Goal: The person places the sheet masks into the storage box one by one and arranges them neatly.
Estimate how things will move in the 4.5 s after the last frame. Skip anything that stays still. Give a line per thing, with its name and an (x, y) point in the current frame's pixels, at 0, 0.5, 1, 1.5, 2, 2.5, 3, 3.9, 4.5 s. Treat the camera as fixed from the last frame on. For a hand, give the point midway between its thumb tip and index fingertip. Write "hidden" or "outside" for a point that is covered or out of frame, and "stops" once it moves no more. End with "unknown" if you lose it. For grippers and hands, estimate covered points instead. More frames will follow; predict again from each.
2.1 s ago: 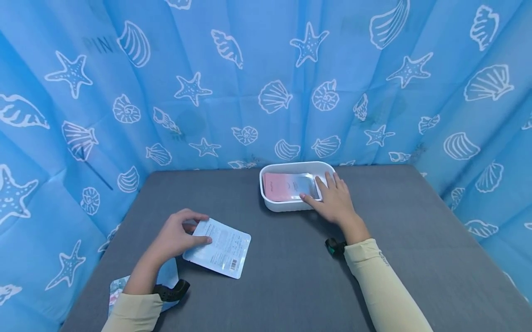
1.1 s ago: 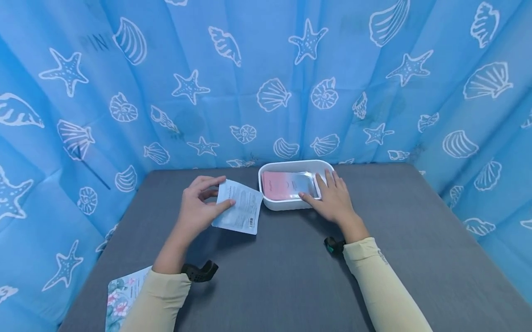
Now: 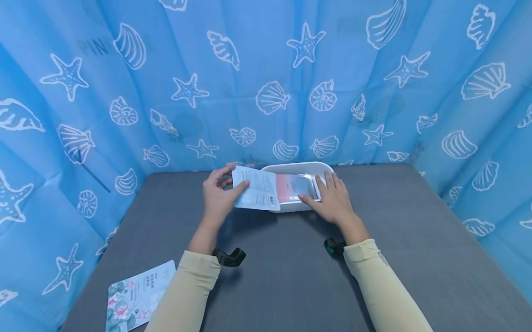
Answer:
pale blue sheet mask packet with printed text and barcode: (256, 188) (266, 187) (269, 186) (271, 186) (275, 187) (278, 186) (286, 185) stops
left hand: (247, 173) (257, 176) (261, 178) (266, 180) (264, 185) (268, 194) (273, 196) (274, 196) (237, 201)

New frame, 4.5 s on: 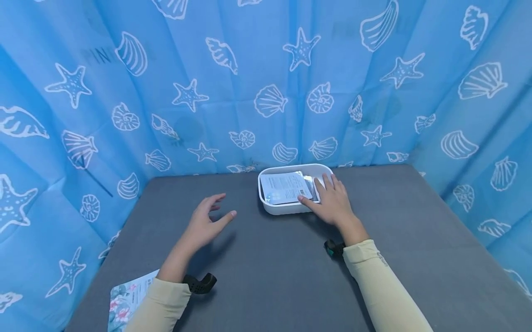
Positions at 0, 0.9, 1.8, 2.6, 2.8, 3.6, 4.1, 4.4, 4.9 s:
blue sheet mask packet with floral print: (141, 298) (141, 298) (141, 298) (142, 299) (145, 299) (163, 289) (179, 276) (186, 265) (197, 251)
left hand: (236, 203) (173, 231) (138, 271) (139, 294) (143, 294) (162, 281) (178, 264) (187, 252) (200, 236)

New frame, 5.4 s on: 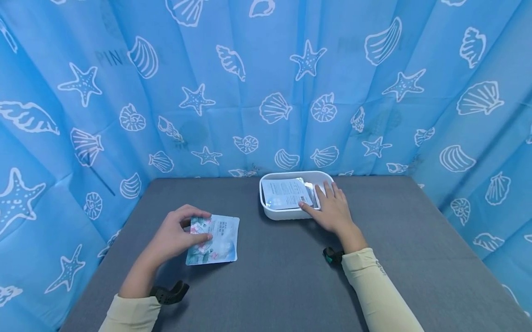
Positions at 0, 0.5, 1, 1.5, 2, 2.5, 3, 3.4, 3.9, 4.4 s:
blue sheet mask packet with floral print: (213, 240) (227, 225) (238, 210) (249, 197) (255, 194) (260, 190) (264, 191) (265, 191) (267, 191) (285, 193)
left hand: (217, 227) (232, 212) (240, 197) (250, 184) (255, 180) (260, 179) (260, 182) (253, 183) (256, 189) (272, 195)

